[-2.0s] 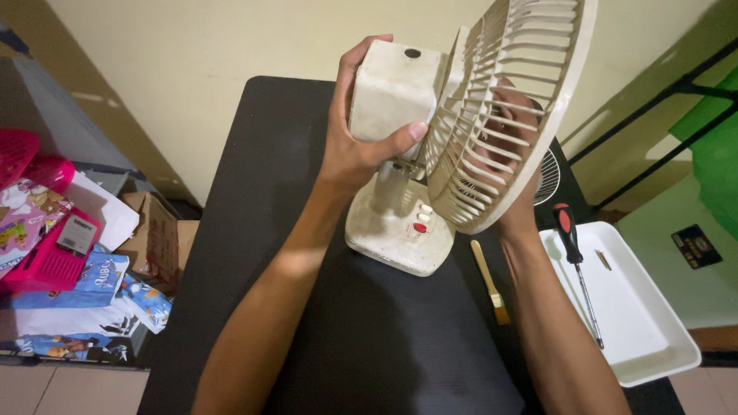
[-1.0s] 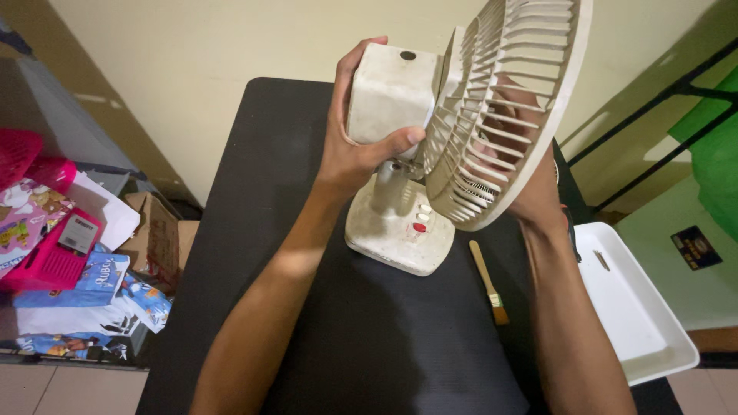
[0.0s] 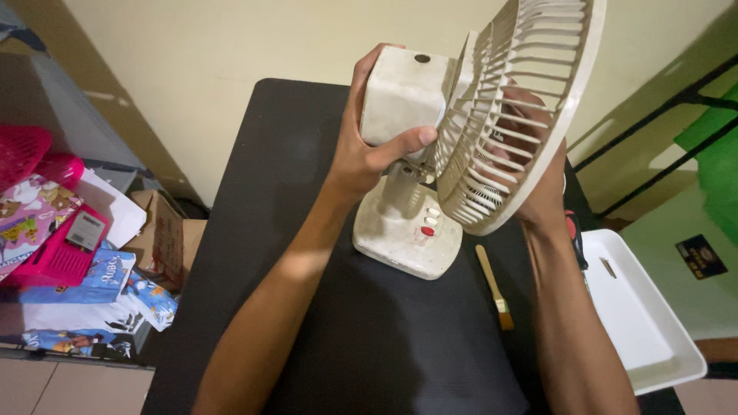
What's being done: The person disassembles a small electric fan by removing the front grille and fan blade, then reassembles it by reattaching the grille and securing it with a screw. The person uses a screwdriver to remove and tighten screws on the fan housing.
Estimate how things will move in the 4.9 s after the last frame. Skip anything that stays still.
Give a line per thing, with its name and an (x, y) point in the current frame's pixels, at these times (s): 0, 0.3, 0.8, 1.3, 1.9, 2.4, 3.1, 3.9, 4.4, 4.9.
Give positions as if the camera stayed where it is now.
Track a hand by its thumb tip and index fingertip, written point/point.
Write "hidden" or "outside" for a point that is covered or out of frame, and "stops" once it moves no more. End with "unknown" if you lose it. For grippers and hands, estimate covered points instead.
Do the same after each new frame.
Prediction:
left hand: (430, 138)/(397, 56) (433, 140)/(394, 56) (434, 139)/(395, 57) (434, 137)/(396, 49) (437, 120)/(410, 48) (443, 116)/(412, 56) (443, 121)/(406, 48) (441, 118)/(405, 54) (437, 115)/(405, 57) (440, 119)/(412, 64)
right hand: (474, 149)/(504, 92) (481, 161)/(511, 96) (474, 158)/(503, 97) (467, 166)/(521, 76) (464, 134)/(503, 71) (459, 139)/(507, 66) (469, 128)/(490, 85) (467, 127)/(499, 72) (462, 135)/(498, 81) (465, 134)/(499, 82)

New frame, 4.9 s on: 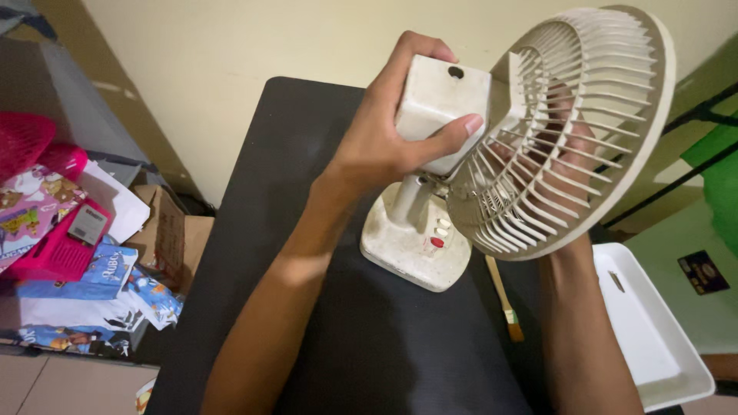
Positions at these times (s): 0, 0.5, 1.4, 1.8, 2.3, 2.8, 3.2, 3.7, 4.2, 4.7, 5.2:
left hand: (476, 126)/(449, 66) (479, 122)/(458, 52) (477, 118)/(460, 68) (481, 118)/(456, 67) (485, 114)/(459, 64) (486, 120)/(462, 65) (455, 107)/(454, 68) (450, 167)/(456, 69) (455, 171)/(458, 66) (458, 168)/(464, 68) (458, 174)/(460, 37)
right hand: (493, 141)/(532, 89) (483, 137)/(525, 92) (513, 125)/(537, 78) (516, 125)/(528, 88) (518, 125)/(538, 77) (498, 139)/(530, 88) (501, 139)/(535, 86) (513, 170)/(543, 93) (518, 167)/(539, 98) (528, 156)/(546, 97) (515, 158)/(535, 100)

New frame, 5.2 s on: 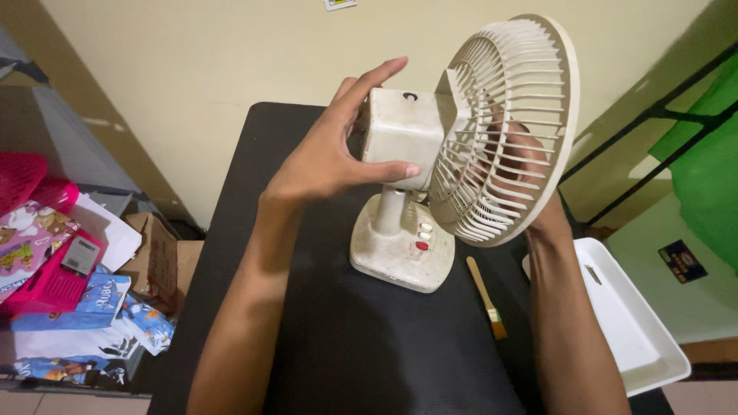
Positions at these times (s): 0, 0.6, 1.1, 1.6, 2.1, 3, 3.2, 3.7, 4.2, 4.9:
small white electric fan: (444, 156) (411, 147) (403, 148) (403, 148) (407, 150) (441, 158) (449, 159) (466, 153) stops
left hand: (416, 181)/(404, 62) (369, 130)/(364, 85) (349, 124)/(343, 83) (349, 123)/(343, 81) (353, 127)/(342, 95) (409, 154)/(389, 82) (422, 159)/(391, 84) (453, 176)/(406, 106) (408, 143)/(410, 102) (415, 157)/(378, 99)
right hand: (472, 162)/(485, 109) (417, 159)/(455, 105) (380, 170)/(447, 109) (381, 170)/(447, 110) (388, 168)/(447, 115) (466, 172)/(510, 105) (476, 164)/(505, 111) (522, 130)/(499, 117) (497, 157)/(507, 128) (521, 141)/(502, 119)

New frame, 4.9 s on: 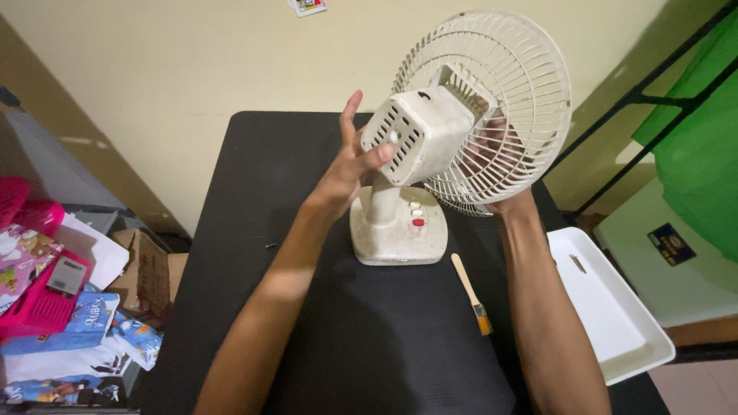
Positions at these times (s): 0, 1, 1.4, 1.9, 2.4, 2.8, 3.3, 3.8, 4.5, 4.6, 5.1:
small white electric fan: (442, 141) (441, 144) (454, 150) (462, 153) (459, 146) (470, 147) (476, 148) (474, 149) (467, 151) (466, 151) (460, 145)
left hand: (388, 150)/(352, 95) (387, 142)/(360, 104) (409, 154)/(361, 115) (429, 166)/(388, 109) (421, 150)/(414, 118) (424, 158)/(400, 95) (473, 166)/(468, 115) (473, 156)/(481, 105) (472, 150)/(481, 109) stops
right hand: (495, 128)/(476, 107) (516, 221)/(559, 218) (440, 178)/(527, 156) (455, 185)/(569, 158) (525, 158)/(536, 149) (529, 167)/(549, 131) (525, 168)/(548, 135) (519, 171)/(545, 127) (525, 182)/(582, 149) (521, 186)/(601, 193) (370, 209)/(413, 188)

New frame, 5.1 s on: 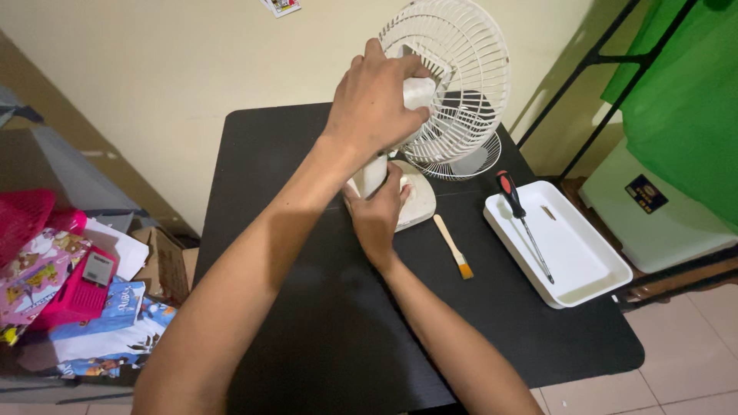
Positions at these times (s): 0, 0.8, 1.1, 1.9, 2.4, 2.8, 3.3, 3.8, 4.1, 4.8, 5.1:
small white electric fan: (413, 115) (360, 107) (348, 110) (334, 115) (339, 114) (341, 113) (339, 111) stops
small dark screw: (267, 224) (267, 224) (267, 224) (267, 224) (262, 233) (298, 193) (370, 112) (399, 115) hidden hidden hidden
left hand: (421, 112)/(422, 75) (409, 99)/(361, 77) (372, 118)/(342, 83) (381, 115)/(339, 76) (375, 104)/(346, 74) (374, 101)/(349, 68) (376, 97)/(346, 74) (373, 107)/(346, 73) (375, 105)/(346, 71) (370, 90)/(346, 74) (343, 73)/(339, 76)
right hand: (345, 183)/(381, 161) (332, 196)/(343, 165) (327, 199)/(333, 168) (285, 233)/(286, 220) (276, 242)/(259, 233) (330, 191)/(319, 181) (372, 124)/(375, 114) (404, 120)/(412, 116) (414, 135)/(423, 133) (334, 133)/(378, 117) (330, 131)/(375, 118)

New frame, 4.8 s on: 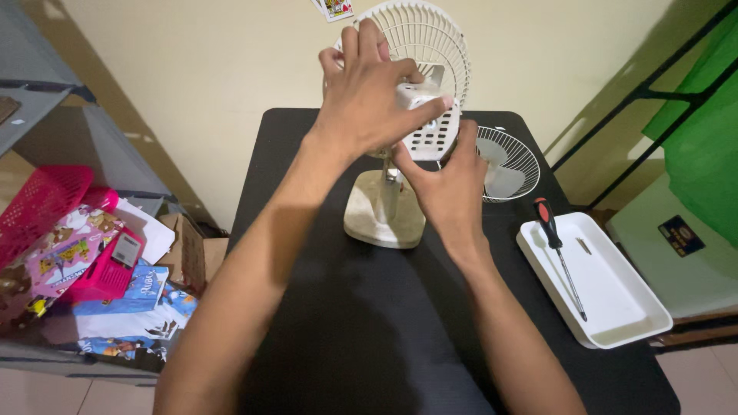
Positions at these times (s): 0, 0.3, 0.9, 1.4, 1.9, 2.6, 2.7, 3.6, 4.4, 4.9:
small dark screw: hidden hidden hidden hidden (486, 117) (458, 138) (455, 137) (432, 144) (427, 142) (433, 130)
left hand: (437, 107)/(411, 88) (412, 87)/(405, 90) (349, 99)/(364, 96) (351, 121)/(361, 97) (321, 109)/(355, 94) (415, 161)/(395, 78) (431, 187)/(424, 82) (422, 179)/(421, 80) (431, 171)/(421, 79) (434, 173)/(428, 86)
right hand: (395, 147)/(440, 135) (392, 145)/(438, 136) (398, 148)/(439, 135) (393, 151)/(441, 133) (508, 133)/(491, 119) (475, 137)/(478, 131) (468, 136)/(471, 127) (442, 146)/(446, 139) (442, 148)/(438, 137) (431, 145)/(437, 131)

